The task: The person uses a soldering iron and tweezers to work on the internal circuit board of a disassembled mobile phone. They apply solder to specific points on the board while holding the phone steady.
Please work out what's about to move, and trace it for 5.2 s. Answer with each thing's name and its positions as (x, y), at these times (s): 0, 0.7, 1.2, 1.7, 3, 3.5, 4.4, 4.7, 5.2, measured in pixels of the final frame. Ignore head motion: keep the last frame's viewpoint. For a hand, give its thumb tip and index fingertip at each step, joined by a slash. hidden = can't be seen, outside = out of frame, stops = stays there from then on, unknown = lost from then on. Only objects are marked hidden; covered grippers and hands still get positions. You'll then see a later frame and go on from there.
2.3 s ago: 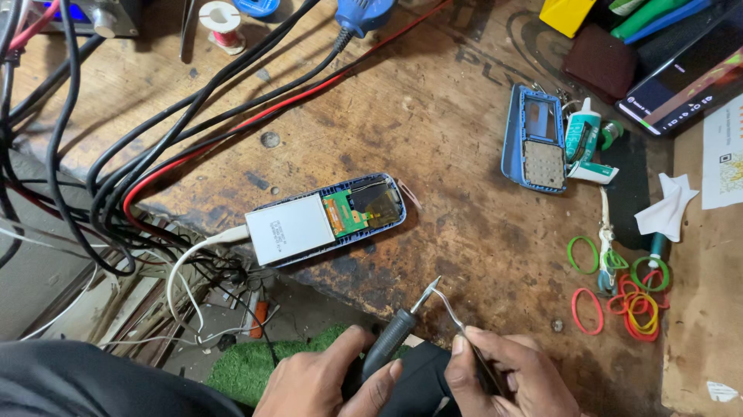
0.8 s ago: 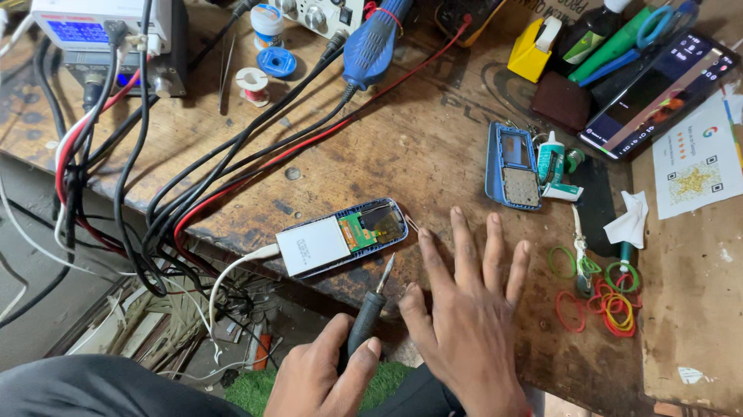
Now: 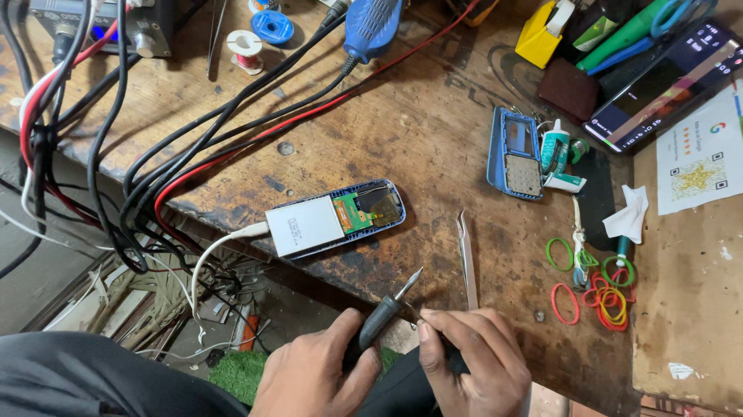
small thin metal blade: (412, 310) (437, 292) (442, 306) (447, 320) hidden (436, 278) (414, 296) stops
left hand: (373, 353)/(365, 324) (374, 352)/(366, 322) (374, 348)/(362, 329) (374, 346)/(366, 328) (387, 336)/(373, 321) (384, 338)/(374, 321) (383, 329)/(377, 308) stops
right hand: (425, 330)/(433, 315) (438, 294)/(451, 280) (442, 292)/(454, 282) (454, 321)/(471, 298) (425, 302)/(435, 291) (443, 289)/(452, 276) (420, 313)/(426, 299) (413, 312)/(418, 299) (418, 310)/(425, 296)

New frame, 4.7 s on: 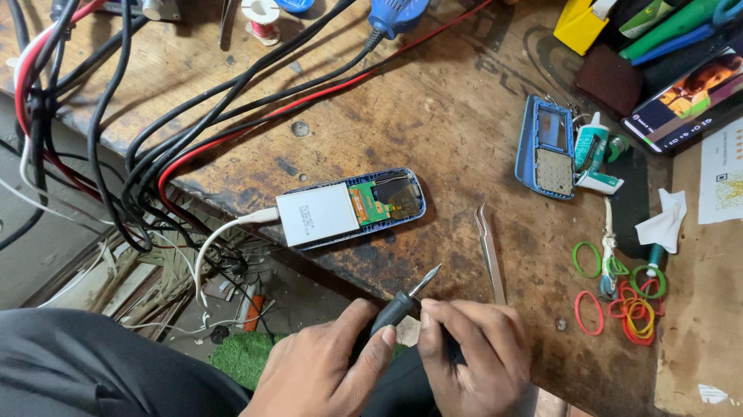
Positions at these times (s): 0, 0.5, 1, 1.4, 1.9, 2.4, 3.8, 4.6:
small thin metal blade: (419, 298) (422, 299) (436, 292) (431, 297) (441, 282) (427, 296) (422, 302) (440, 282)
left hand: (385, 335)/(381, 311) (388, 339)/(381, 308) (391, 347)/(381, 313) (394, 346)/(383, 311) (392, 343)/(380, 316) (392, 341)/(379, 313) (390, 353)/(380, 312) (395, 345)/(381, 316)
right hand: (421, 317)/(427, 304) (427, 315)/(435, 301) (441, 315)/(452, 298) (435, 316)/(447, 302) (446, 303)/(457, 288) (432, 309)/(441, 298) (423, 321)/(436, 301) (447, 302)/(459, 284)

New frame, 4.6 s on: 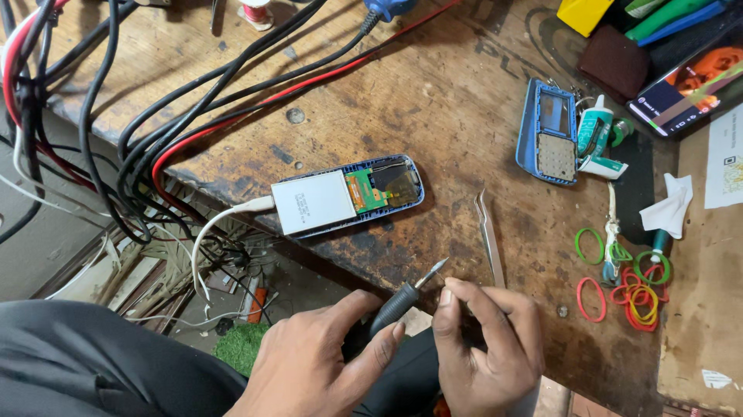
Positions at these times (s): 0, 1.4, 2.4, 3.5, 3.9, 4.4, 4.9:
small thin metal blade: (441, 276) hidden hidden (442, 280) (438, 284) (432, 293) (441, 285)
left hand: (396, 339)/(382, 310) (395, 344)/(382, 315) (387, 329)/(381, 317) (380, 325)/(372, 331) (382, 325)/(374, 331) (388, 333)/(378, 321) (391, 337)/(378, 321)
right hand: (449, 297)/(461, 278) (423, 312)/(433, 296) (421, 312)/(433, 295) (445, 299)/(457, 287) (439, 303)/(451, 290) (438, 308)/(448, 293) (445, 300)/(456, 285)

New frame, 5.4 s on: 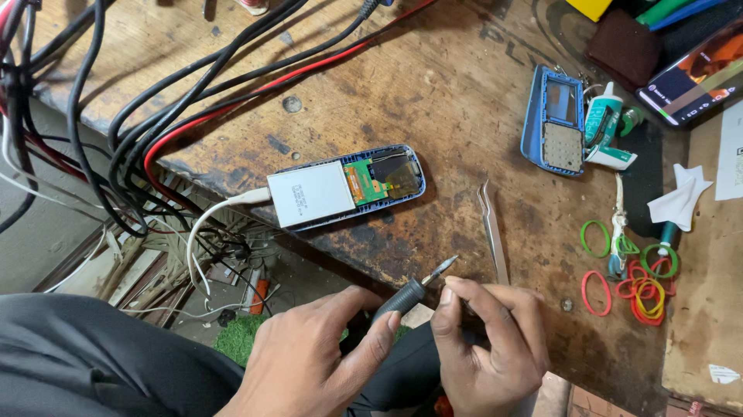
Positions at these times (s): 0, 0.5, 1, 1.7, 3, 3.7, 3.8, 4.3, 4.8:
soldering iron with dark grip: (409, 295) (408, 298) (409, 298) (409, 297) (412, 304) (412, 304) (411, 304) (413, 307) (414, 311)
left hand: (392, 328)/(379, 313) (393, 331)/(379, 311) (394, 331)/(382, 311) (393, 332)/(379, 314) (402, 342)/(381, 319) (402, 344)/(382, 316) (401, 345)/(381, 320) (403, 349)/(380, 320) (405, 357)/(379, 323)
right hand: (447, 294)/(461, 278) (442, 300)/(453, 285) (438, 306)/(449, 287) (436, 307)/(450, 288) (445, 303)/(458, 286) (448, 303)/(459, 287) (446, 306)/(459, 290) (450, 307)/(463, 292) (453, 303)/(463, 289)

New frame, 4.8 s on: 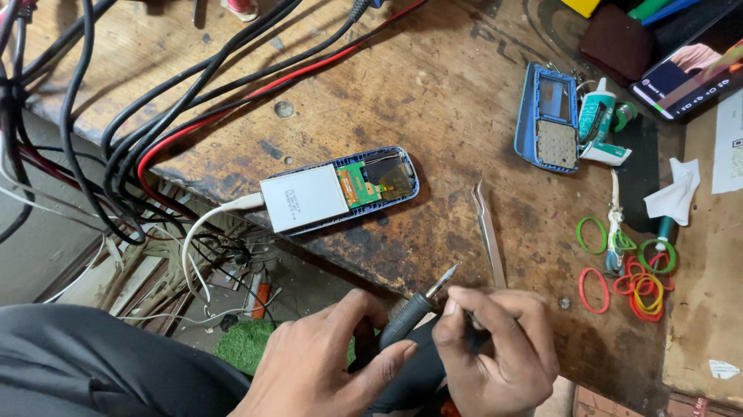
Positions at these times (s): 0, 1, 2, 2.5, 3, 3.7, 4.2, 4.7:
small thin metal blade: (446, 286) (444, 296) (444, 295) (442, 296) (450, 287) (445, 289) (434, 299) (466, 279)
right hand: (452, 301)/(462, 288) (447, 317)/(459, 300) (445, 316)/(458, 298) (435, 321)/(450, 297) (457, 307)/(466, 292) (449, 307)/(462, 291) (438, 315)/(445, 301) (473, 297)/(483, 281)

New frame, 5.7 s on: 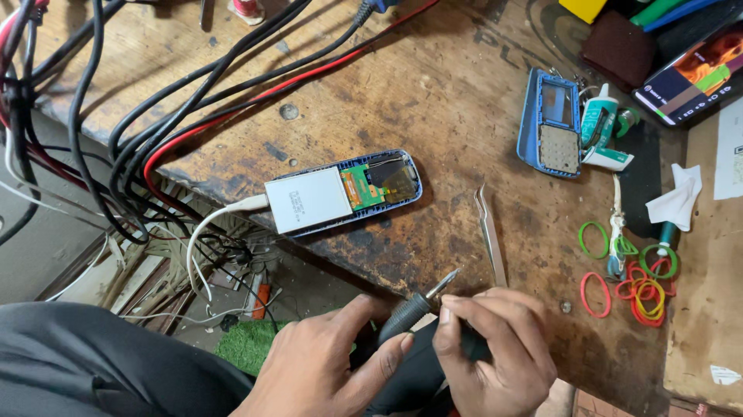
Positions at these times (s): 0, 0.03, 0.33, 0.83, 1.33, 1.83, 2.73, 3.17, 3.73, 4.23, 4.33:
small thin metal blade: (440, 294) (444, 289) (449, 282) (446, 286) (448, 282) (452, 283) (454, 276) (442, 291) (436, 299) (446, 299) (447, 295)
left hand: (406, 345)/(387, 314) (406, 345)/(388, 313) (402, 344)/(387, 312) (406, 339)/(391, 313) (404, 339)/(390, 311) (403, 336)/(387, 316) (402, 337)/(388, 319) (405, 341)/(387, 316) (406, 350)/(381, 322) (390, 336)/(386, 305) (392, 339)/(386, 306)
right hand: (447, 302)/(461, 292) (443, 302)/(458, 292) (454, 297)/(464, 289) (447, 300)/(454, 287) (450, 296)/(460, 284) (453, 299)/(464, 288) (454, 294)/(466, 283) (453, 298)/(462, 289) (437, 313)/(445, 301) (460, 315)/(464, 300) (457, 311)/(464, 298)

